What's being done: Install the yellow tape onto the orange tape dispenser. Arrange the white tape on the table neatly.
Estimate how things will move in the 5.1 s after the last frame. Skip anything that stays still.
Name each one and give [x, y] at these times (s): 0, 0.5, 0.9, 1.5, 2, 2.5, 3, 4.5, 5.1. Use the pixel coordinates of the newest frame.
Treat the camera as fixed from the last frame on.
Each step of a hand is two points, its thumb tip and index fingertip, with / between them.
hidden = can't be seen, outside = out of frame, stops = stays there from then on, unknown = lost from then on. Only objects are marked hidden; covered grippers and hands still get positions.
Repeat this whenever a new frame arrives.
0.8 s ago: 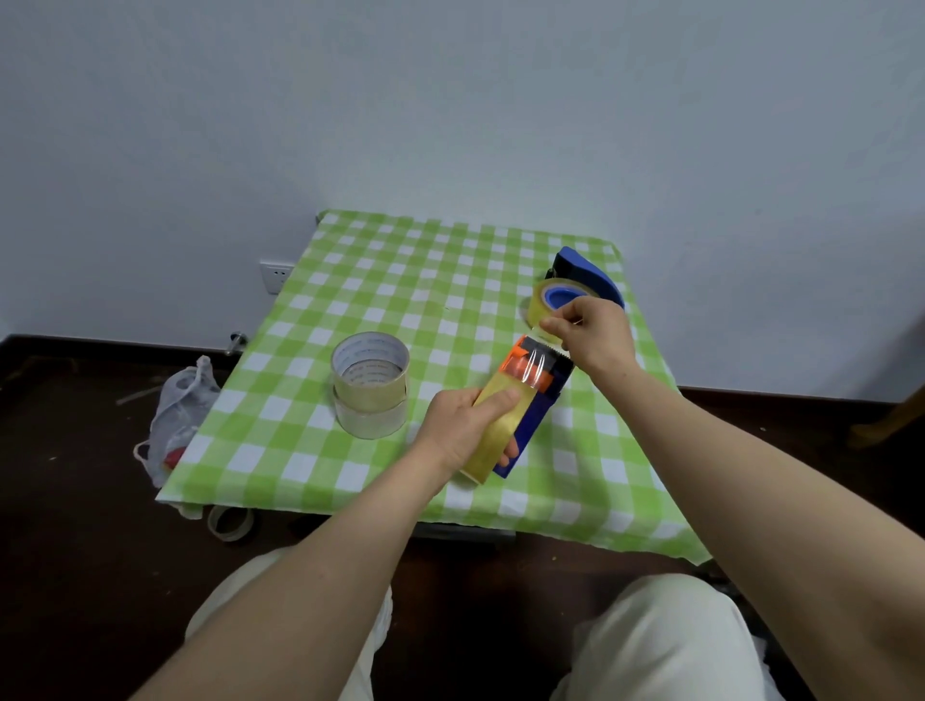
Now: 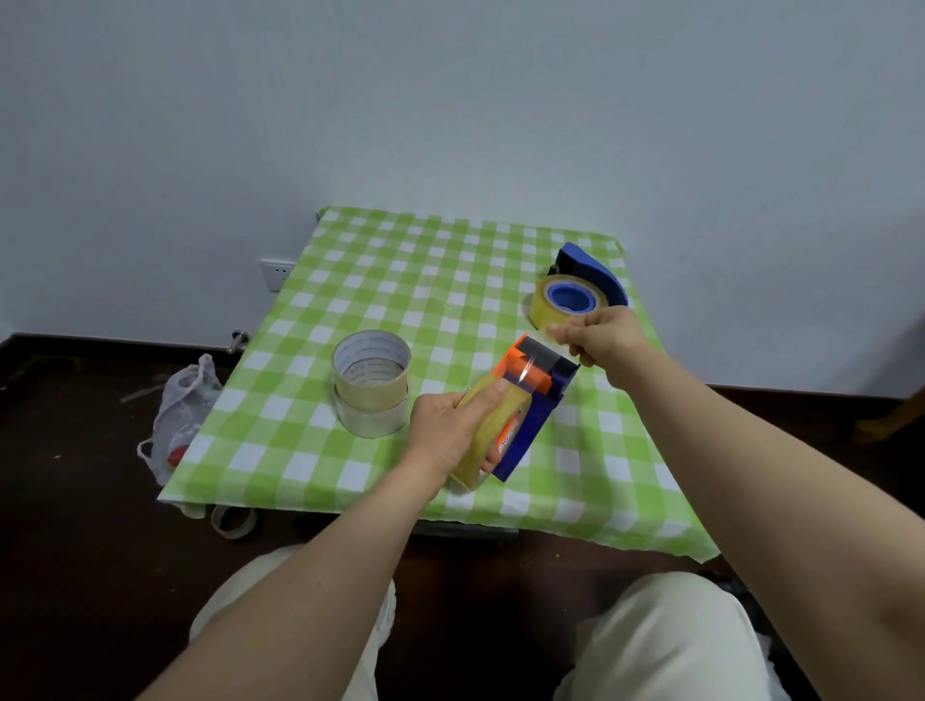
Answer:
orange and blue dispenser with yellow tape: [509, 409] [502, 409] [506, 391] [506, 392] [506, 392] [508, 394] [510, 393] [475, 262] [463, 270]
left hand: [506, 382]/[498, 428] [490, 386]/[488, 429] [497, 377]/[492, 415] [496, 377]/[494, 420] [498, 375]/[496, 417] [498, 377]/[496, 418] [500, 374]/[500, 417] [412, 228]/[420, 242] [384, 264]/[391, 267]
right hand: [547, 331]/[565, 340] [516, 360]/[503, 372] [561, 297]/[556, 306] [532, 312]/[531, 327] [544, 327]/[541, 340] [525, 315]/[529, 323] [544, 326]/[534, 332] [495, 266]/[502, 260] [467, 257]/[481, 260]

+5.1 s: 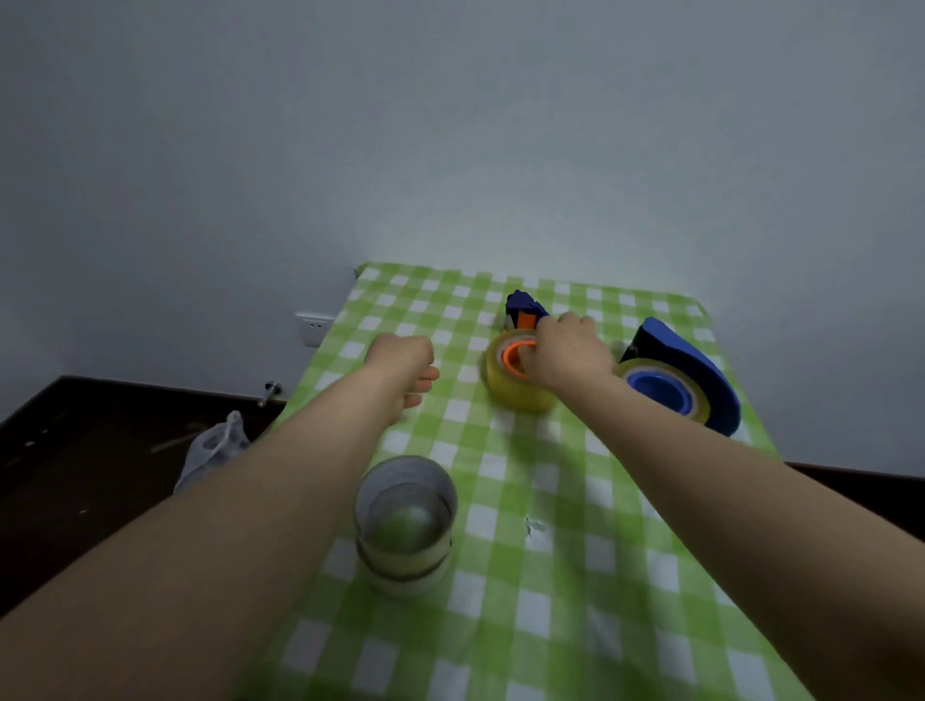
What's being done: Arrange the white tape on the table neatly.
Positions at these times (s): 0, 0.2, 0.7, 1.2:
off-white tape roll: [406, 513] [406, 513] [513, 430] [608, 433]
white tape roll: [408, 575] [408, 575] [489, 475] [527, 437]
left hand: [426, 355]/[434, 357] [353, 408]/[371, 419] [462, 392]/[481, 413] [509, 368]/[507, 399]
right hand: [528, 343]/[544, 344] [401, 449]/[444, 459] [541, 436]/[529, 436] [637, 442]/[636, 452]

